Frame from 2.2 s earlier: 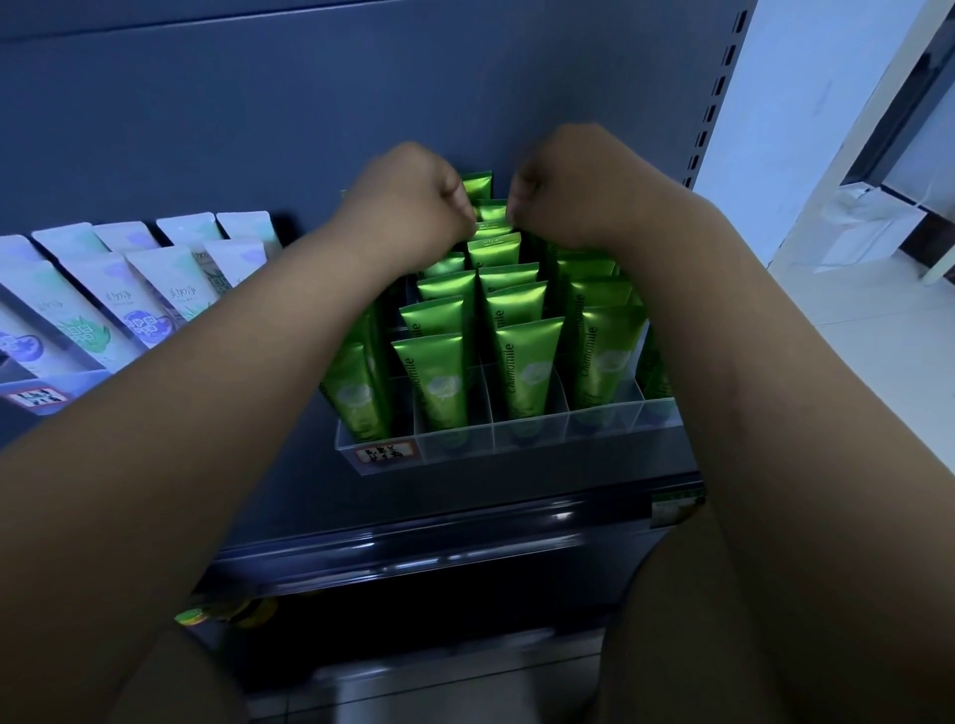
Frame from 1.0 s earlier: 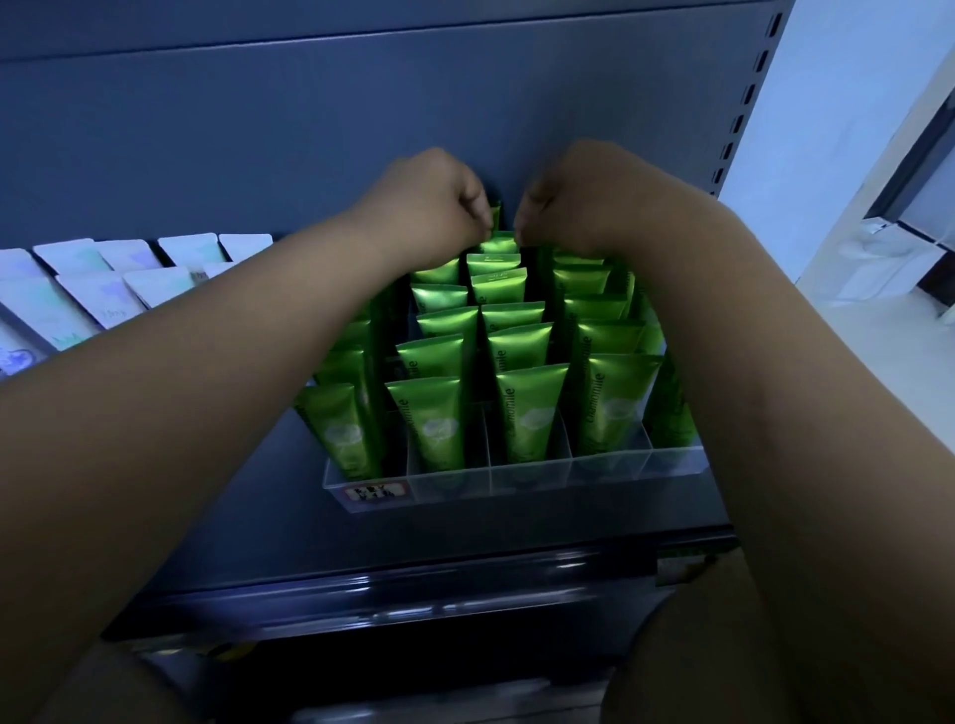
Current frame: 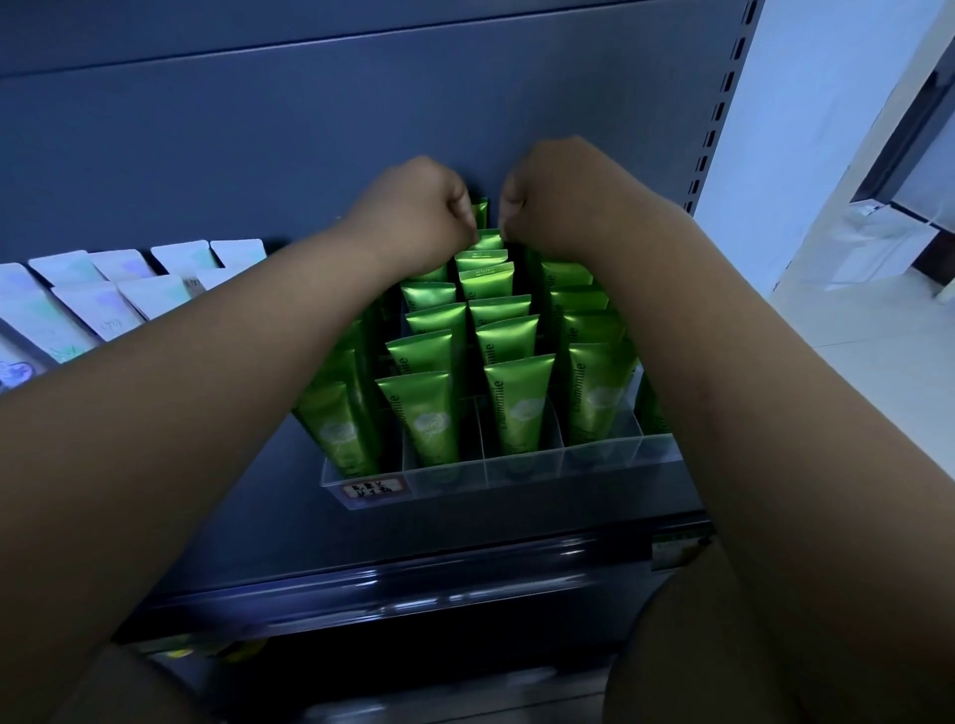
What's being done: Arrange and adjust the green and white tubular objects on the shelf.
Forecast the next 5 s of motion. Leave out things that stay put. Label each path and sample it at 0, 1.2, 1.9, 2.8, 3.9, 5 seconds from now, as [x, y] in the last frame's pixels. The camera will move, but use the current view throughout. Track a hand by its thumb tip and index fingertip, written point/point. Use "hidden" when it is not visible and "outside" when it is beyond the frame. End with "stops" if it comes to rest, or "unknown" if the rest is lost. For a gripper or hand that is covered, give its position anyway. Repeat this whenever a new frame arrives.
left hand: [471, 233]/[469, 236] [419, 181]/[435, 187] [443, 195]/[440, 193] [454, 193]/[455, 194] [452, 198]/[454, 199] [401, 150]/[366, 168]
right hand: [513, 212]/[506, 228] [512, 191]/[502, 208] [485, 188]/[484, 185] [494, 206]/[494, 201] [496, 203]/[497, 200] [441, 169]/[477, 163]

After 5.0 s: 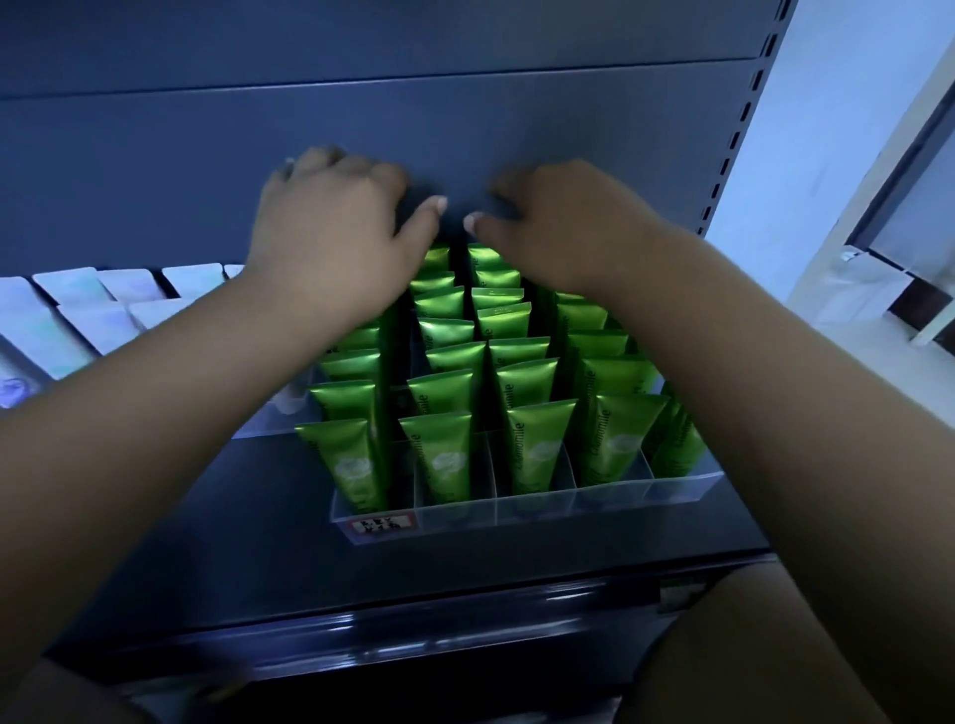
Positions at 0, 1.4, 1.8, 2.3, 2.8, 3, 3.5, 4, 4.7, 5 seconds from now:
left hand: [432, 194]/[392, 206] [397, 408]/[401, 408] [402, 372]/[410, 367] [391, 373]/[401, 375] [388, 375]/[403, 377] [387, 374]/[404, 377] [389, 373]/[403, 377] [394, 363]/[405, 368] [432, 337]/[434, 342] [437, 344]/[462, 348]
right hand: [468, 213]/[499, 205] [470, 406]/[466, 408] [475, 361]/[470, 367] [472, 367]/[466, 378] [474, 365]/[468, 377] [476, 356]/[470, 369] [477, 368]/[469, 379] [482, 360]/[473, 369] [479, 330]/[466, 334] [479, 321]/[473, 324]

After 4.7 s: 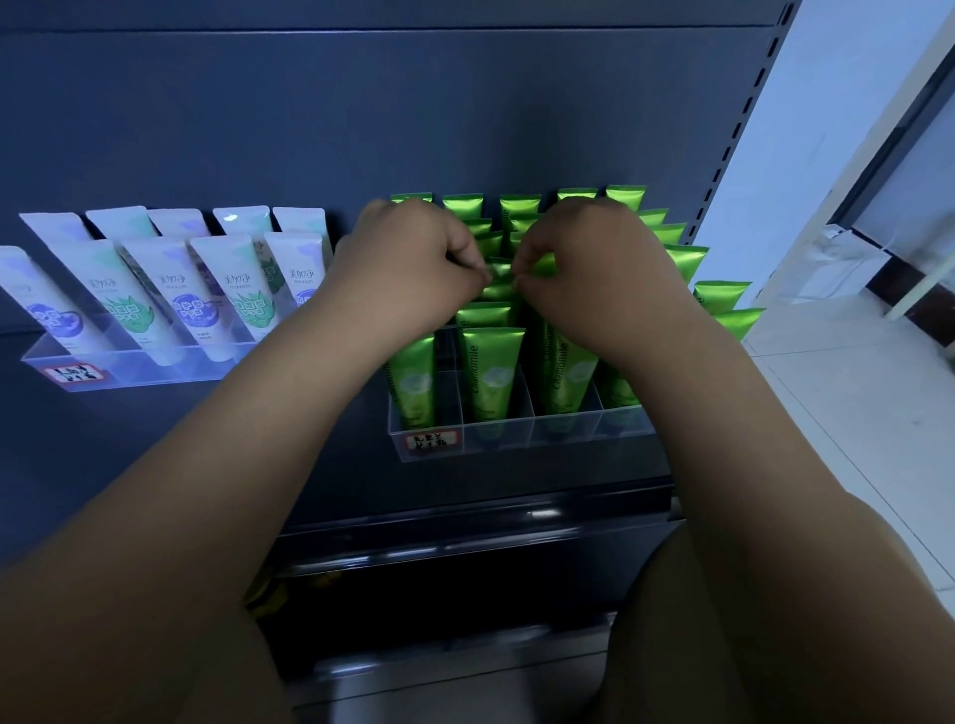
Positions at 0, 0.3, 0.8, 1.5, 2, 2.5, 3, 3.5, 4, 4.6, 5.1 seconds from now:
left hand: [487, 268]/[489, 273] [494, 273]/[517, 275] [468, 273]/[479, 284] [464, 271]/[473, 282] [464, 263]/[471, 278] [450, 283]/[457, 286] [477, 310]/[465, 312] [478, 329]/[471, 323] [474, 234]/[472, 232] [462, 255]/[465, 257] [454, 248]/[457, 253]
right hand: [527, 264]/[512, 269] [527, 256]/[518, 262] [514, 260]/[504, 269] [510, 264]/[501, 275] [506, 263]/[496, 271] [507, 282]/[504, 288] [504, 317]/[505, 315] [507, 322]/[500, 318] [527, 237]/[527, 255] [521, 243]/[515, 253] [513, 241]/[509, 254]

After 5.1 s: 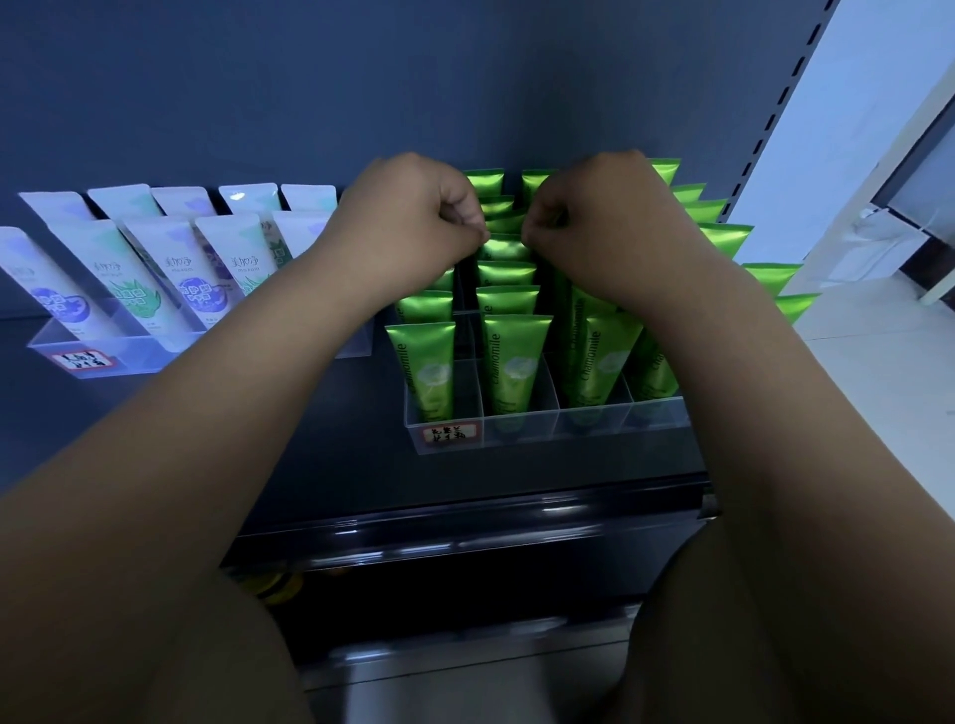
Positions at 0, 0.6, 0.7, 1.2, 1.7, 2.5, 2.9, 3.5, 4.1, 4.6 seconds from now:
left hand: [473, 228]/[476, 232] [468, 230]/[478, 236] [468, 229]/[477, 236] [473, 228]/[475, 233] [468, 184]/[472, 191] [467, 203]/[471, 208] [472, 207]/[472, 214] [469, 199]/[474, 200] [454, 195]/[465, 198] [452, 185]/[457, 192]
right hand: [538, 219]/[534, 234] [529, 224]/[527, 237] [531, 226]/[527, 238] [530, 225]/[524, 233] [525, 188]/[522, 198] [508, 188]/[503, 199] [514, 193]/[514, 207] [521, 183]/[515, 193] [514, 190]/[507, 195] [520, 180]/[518, 191]

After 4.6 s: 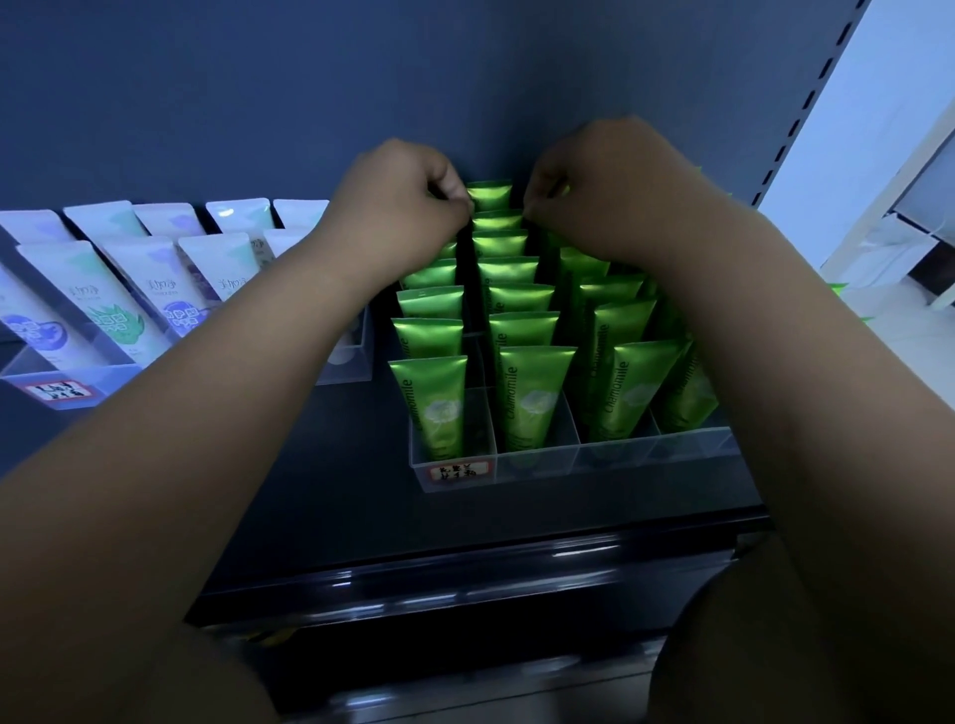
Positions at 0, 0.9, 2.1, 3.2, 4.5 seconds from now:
left hand: [459, 200]/[463, 207] [473, 192]/[479, 191] [477, 187]/[479, 186] [414, 188]/[418, 189] [401, 197]/[410, 196]
right hand: [534, 196]/[531, 206] [515, 169]/[514, 177] [522, 182]/[520, 181] [461, 164]/[456, 167] [438, 183]/[439, 187]

